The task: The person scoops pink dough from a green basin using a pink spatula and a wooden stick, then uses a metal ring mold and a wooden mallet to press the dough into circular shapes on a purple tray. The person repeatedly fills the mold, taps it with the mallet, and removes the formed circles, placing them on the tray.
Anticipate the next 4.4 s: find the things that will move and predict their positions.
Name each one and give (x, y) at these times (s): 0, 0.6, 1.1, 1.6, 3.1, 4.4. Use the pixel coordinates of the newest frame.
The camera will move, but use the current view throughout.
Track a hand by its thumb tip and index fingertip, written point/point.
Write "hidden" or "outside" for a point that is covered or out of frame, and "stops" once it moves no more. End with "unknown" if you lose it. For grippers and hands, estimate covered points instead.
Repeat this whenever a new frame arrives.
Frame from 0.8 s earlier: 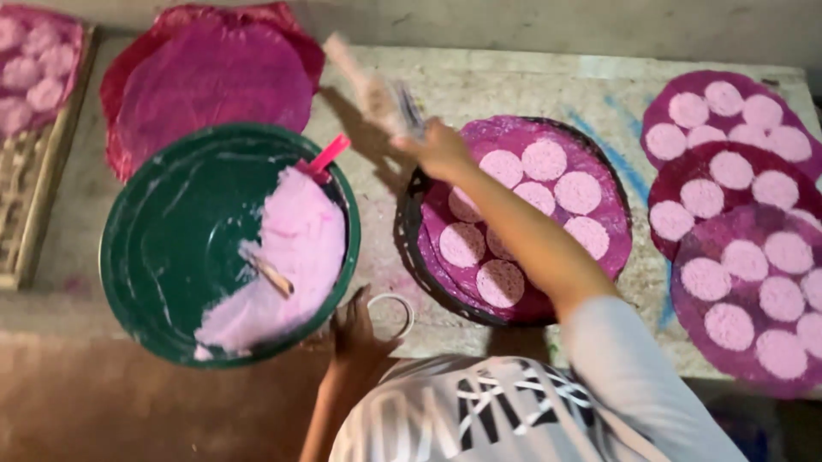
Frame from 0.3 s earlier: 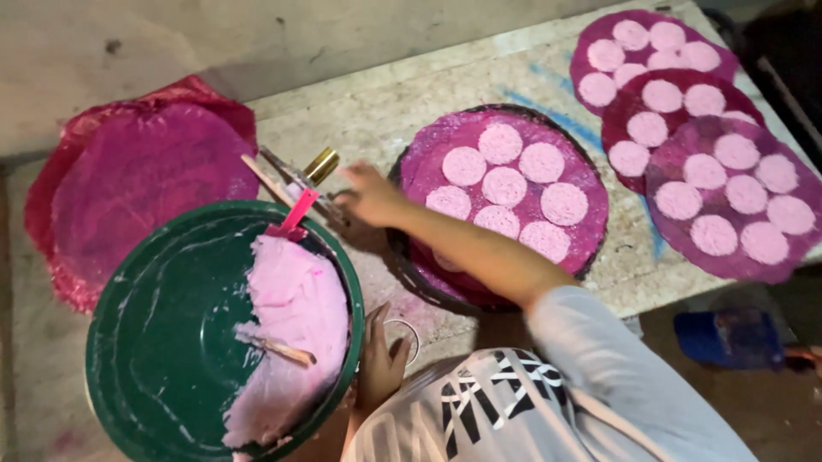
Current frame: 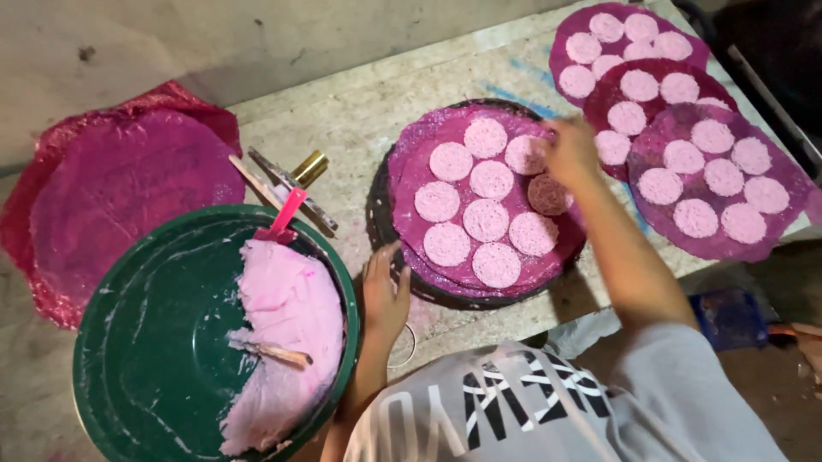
wooden dough press with brass cylinder: (288, 187) (288, 187) (288, 187) (288, 187) (288, 187) (316, 142)
white ring mold: (396, 344) (396, 344) (396, 344) (396, 344) (396, 344) (448, 291)
purple sheet with pink dough circles: (485, 203) (487, 208) (537, 219) (541, 217) (635, 18) (560, 86)
left hand: (405, 270)/(397, 244) (384, 224)/(374, 205) (405, 226)/(404, 211) (421, 230)/(407, 229) (503, 27)/(494, 18) (425, 297)/(419, 295)
right hand: (536, 143)/(543, 126) (571, 186)/(577, 181) (599, 171)/(601, 168) (615, 175)/(617, 172) (711, 3)/outside (346, 166)/(354, 172)

